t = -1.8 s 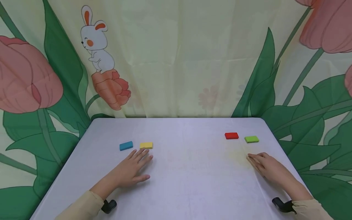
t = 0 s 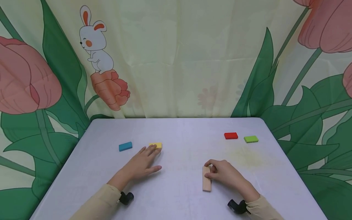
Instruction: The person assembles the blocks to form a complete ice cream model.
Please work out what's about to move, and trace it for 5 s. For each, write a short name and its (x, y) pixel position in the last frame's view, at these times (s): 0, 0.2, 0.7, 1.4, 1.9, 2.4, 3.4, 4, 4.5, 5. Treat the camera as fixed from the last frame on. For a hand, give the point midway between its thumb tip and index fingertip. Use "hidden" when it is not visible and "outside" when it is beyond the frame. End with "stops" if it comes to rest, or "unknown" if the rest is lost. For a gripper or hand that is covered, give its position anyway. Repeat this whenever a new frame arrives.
long plain wooden block: (207, 178) (202, 179) (195, 179) stops
yellow block: (156, 146) (158, 146) (168, 147) (181, 151) (185, 152) (184, 152) (187, 158) (190, 162) stops
left hand: (162, 159) (165, 159) (175, 159) (189, 165) (183, 152) (170, 144) unknown
right hand: (207, 173) (203, 173) (194, 170) (193, 167) (198, 159) (202, 149) (203, 154) (205, 158) (205, 160) (210, 156)

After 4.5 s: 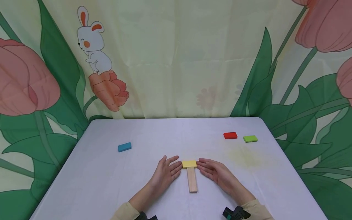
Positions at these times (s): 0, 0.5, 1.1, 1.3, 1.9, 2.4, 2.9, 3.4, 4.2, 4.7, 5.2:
green block: (250, 139) (250, 139) (250, 139) (250, 139) (250, 139) (249, 144) (243, 146) (230, 148) (209, 149) (201, 151) (195, 151)
right hand: (204, 160) (209, 157) (236, 148) (245, 144) (257, 140) (256, 145) (250, 148) (236, 150) (214, 151) (205, 152) (200, 152)

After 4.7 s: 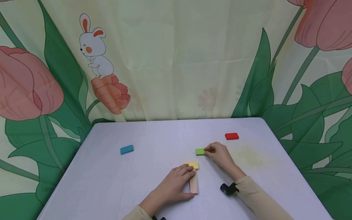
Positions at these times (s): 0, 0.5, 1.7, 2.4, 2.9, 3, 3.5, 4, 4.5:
green block: (202, 152) (196, 153) (192, 154) (191, 156) (191, 158) stops
left hand: (198, 185) (197, 185) (186, 154) (185, 153) (187, 158) (187, 159) (190, 165) (190, 166) (195, 175)
right hand: (207, 153) (201, 154) (203, 147) (203, 151) (203, 153) (204, 154) (204, 155) (203, 156) (216, 147)

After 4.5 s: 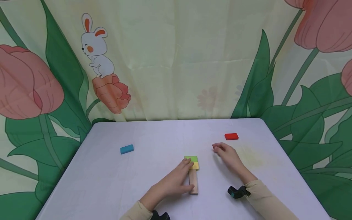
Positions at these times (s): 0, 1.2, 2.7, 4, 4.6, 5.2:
red block: (232, 136) (231, 137) (222, 140) (208, 142) (200, 143) (196, 144)
left hand: (195, 175) (197, 182) stops
right hand: (216, 147) (235, 138) (226, 141) (211, 143) (204, 145) (199, 146)

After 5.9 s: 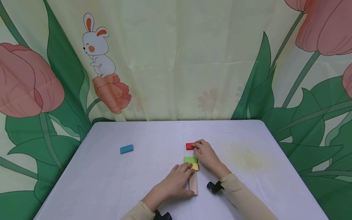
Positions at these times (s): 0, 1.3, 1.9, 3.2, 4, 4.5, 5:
red block: (192, 146) (190, 148) (191, 152) stops
left hand: (197, 182) (187, 148) (186, 155) (167, 155) (134, 148) (130, 152) (133, 152)
right hand: (195, 148) (200, 146) (201, 151) (194, 174) (193, 178) stops

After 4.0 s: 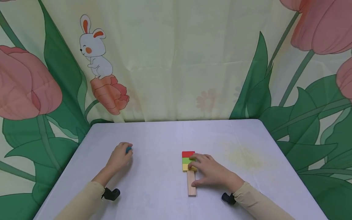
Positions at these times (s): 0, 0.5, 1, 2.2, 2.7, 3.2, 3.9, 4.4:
blue block: (126, 150) (125, 150) (127, 150) (146, 144) (154, 142) (163, 142) (173, 142) (179, 143)
left hand: (132, 149) (129, 152) (131, 153) (151, 149) (159, 147) (167, 147) (177, 148) (184, 148)

